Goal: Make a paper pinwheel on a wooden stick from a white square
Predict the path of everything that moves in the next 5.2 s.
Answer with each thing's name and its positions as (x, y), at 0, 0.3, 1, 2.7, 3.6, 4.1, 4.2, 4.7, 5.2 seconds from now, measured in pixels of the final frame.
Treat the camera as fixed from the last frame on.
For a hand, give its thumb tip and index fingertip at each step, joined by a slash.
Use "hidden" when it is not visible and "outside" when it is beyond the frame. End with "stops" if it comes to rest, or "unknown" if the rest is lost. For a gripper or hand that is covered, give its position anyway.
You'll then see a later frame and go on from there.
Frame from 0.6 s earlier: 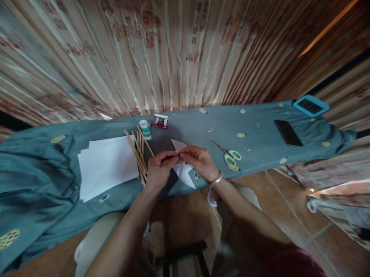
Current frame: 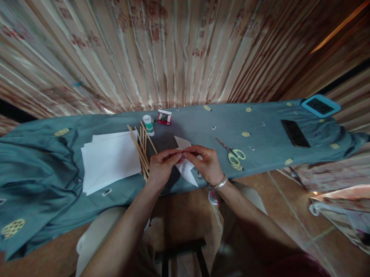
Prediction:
white paper pinwheel: (185, 165) (185, 165) (185, 165) hidden (183, 148) stops
small metal thumbtack: (183, 153) (186, 155) (204, 146) (187, 146) (189, 150) (185, 151) stops
left hand: (185, 153)/(183, 152) (187, 157)/(186, 154) (168, 175)/(167, 168) unknown
right hand: (184, 154)/(182, 154) (187, 154)/(184, 155) (203, 146)/(203, 147) (187, 150)/(188, 147) (192, 152)/(190, 154) (190, 152)/(187, 155) stops

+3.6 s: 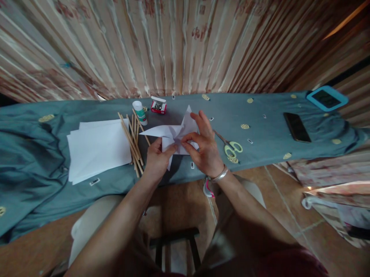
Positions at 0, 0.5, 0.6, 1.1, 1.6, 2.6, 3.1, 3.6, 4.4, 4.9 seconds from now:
right hand: (184, 142)/(182, 145) (182, 143)/(179, 145) (182, 142)/(179, 145) (181, 142)/(181, 144) (180, 142)/(181, 145) (180, 144)/(182, 143) (180, 145)/(183, 145) (180, 145)/(181, 144) (178, 143)/(183, 130) (176, 143)/(192, 117)

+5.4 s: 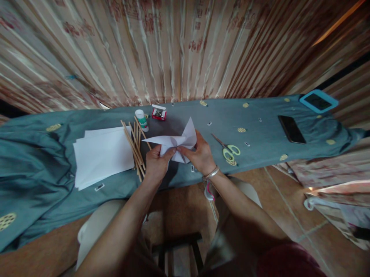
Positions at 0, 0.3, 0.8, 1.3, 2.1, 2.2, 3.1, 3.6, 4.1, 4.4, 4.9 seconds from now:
right hand: (177, 147)/(184, 131) (177, 147)/(184, 131) (178, 147)/(183, 133) (178, 148)/(182, 136) (179, 148)/(182, 137) (178, 148)/(182, 137) (178, 148)/(182, 138) (179, 147)/(182, 137) (179, 147)/(183, 139) (179, 148)/(182, 140) (180, 147)/(183, 142)

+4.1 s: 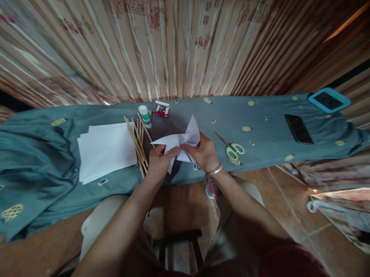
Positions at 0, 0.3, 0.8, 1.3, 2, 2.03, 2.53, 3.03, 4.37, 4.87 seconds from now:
white paper pinwheel: (180, 144) (180, 145) (180, 143) (186, 141) (184, 141) (184, 141) (187, 138) (208, 130) (209, 155) (194, 183)
wooden stick: (136, 141) (136, 141) (136, 141) (136, 141) (134, 141) (134, 141) (129, 152) (165, 172) (171, 166) (168, 170)
left hand: (181, 148)/(177, 146) (183, 149)/(177, 148) (176, 147)/(176, 145) (135, 143)/(129, 133) (133, 143)/(129, 135) (133, 143)/(129, 136) (126, 142)/(125, 137) (175, 148)/(172, 146) (192, 151)/(194, 154) (193, 160)/(196, 163)
right hand: (182, 144)/(186, 136) (182, 145)/(185, 137) (183, 145)/(186, 139) (188, 141)/(190, 136) (186, 141)/(189, 135) (186, 141)/(189, 135) (189, 140)/(192, 135) (210, 131)/(210, 128) (202, 156)/(204, 151) (205, 173)/(197, 162)

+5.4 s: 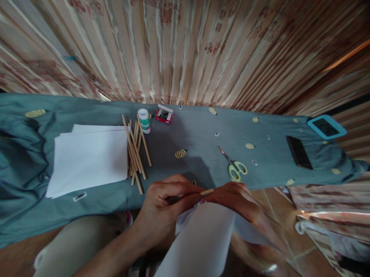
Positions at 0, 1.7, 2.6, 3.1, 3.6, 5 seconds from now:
white paper pinwheel: (208, 232) (210, 227) (211, 228) (212, 229) hidden (213, 220)

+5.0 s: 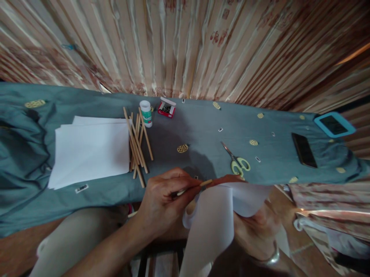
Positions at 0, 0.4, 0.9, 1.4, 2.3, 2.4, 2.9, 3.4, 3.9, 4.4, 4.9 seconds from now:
white paper pinwheel: (216, 215) (215, 212) (208, 199) (201, 178) (194, 175) (194, 174) (193, 175) (195, 173) (196, 174) (197, 175) (201, 196)
wooden stick: (174, 195) (174, 194) (173, 191) (177, 178) hidden hidden hidden hidden hidden hidden (162, 197)
left hand: (199, 186)/(206, 189) (199, 186)/(204, 188) (197, 182)/(203, 185) (190, 181)/(197, 180) (183, 178)/(184, 182) (183, 178)/(183, 182) (182, 177)/(185, 178) (185, 177)/(184, 182) (186, 179)/(187, 184) (185, 179)/(185, 188) (184, 192)/(194, 194)
right hand: (220, 196)/(211, 186) (217, 197)/(214, 175) (211, 188)/(202, 177) (199, 179)/(199, 180) (195, 175)/(198, 176) (195, 175)/(197, 176) (196, 174)/(198, 176) (196, 175)/(198, 176) (196, 175)/(199, 178) (198, 176)/(202, 180) (205, 189)/(196, 182)

